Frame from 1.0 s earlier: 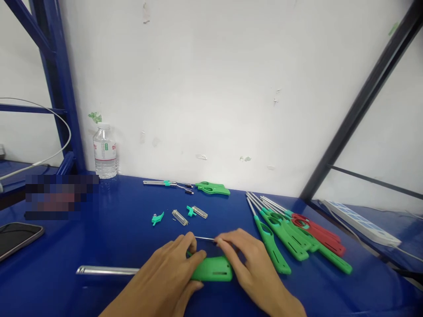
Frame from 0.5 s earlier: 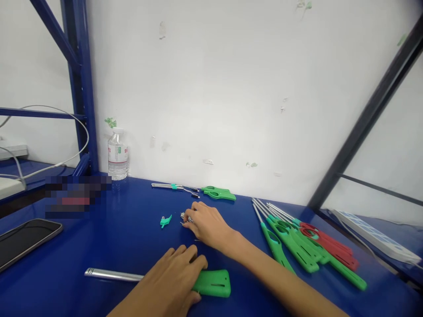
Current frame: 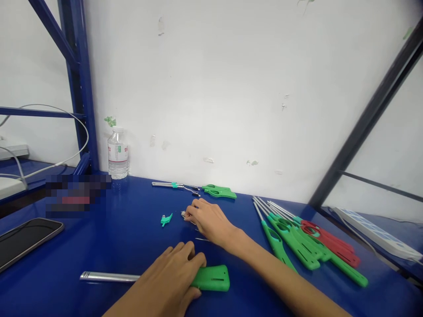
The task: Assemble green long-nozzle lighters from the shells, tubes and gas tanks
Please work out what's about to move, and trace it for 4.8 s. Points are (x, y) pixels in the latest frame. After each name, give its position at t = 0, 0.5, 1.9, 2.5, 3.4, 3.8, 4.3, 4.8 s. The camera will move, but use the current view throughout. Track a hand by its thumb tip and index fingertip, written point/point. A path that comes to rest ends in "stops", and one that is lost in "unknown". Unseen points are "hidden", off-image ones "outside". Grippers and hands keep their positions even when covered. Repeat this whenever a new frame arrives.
green long-nozzle lighter: (162, 278) (152, 268) (155, 267) (160, 260) (154, 263) stops
small red-handled screwdriver: (213, 241) (213, 241) (213, 241) (213, 241) (213, 241) (213, 241) (213, 241) (224, 243)
tiny metal screw: (204, 241) (218, 254) hidden hidden hidden hidden hidden hidden
left hand: (188, 289)/(202, 274) (186, 273)/(196, 266) (202, 274)/(213, 268) (214, 265)/(219, 259) (204, 270)/(215, 256) (207, 268)/(212, 274) (207, 268)/(211, 275) (206, 270)/(220, 260)
right hand: (187, 221)/(187, 218) (221, 249)/(224, 258) (215, 243)/(220, 257) (216, 234)/(220, 247) (219, 245)/(224, 257) (219, 259)/(223, 270) (218, 260)/(227, 272) (226, 242)/(233, 241)

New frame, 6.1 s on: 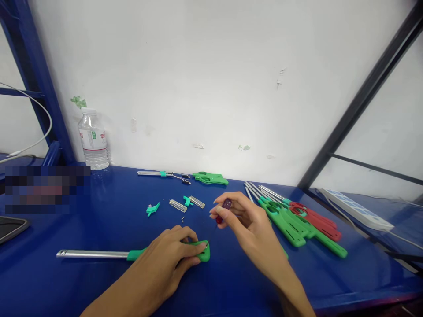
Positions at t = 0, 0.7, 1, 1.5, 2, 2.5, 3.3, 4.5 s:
right hand: (217, 207)/(213, 205) (213, 210)/(207, 196) (210, 217)/(203, 199) (214, 214)/(202, 196) (212, 216)/(205, 203) (215, 216)/(201, 199) (211, 213)/(205, 202) (210, 218)/(202, 208)

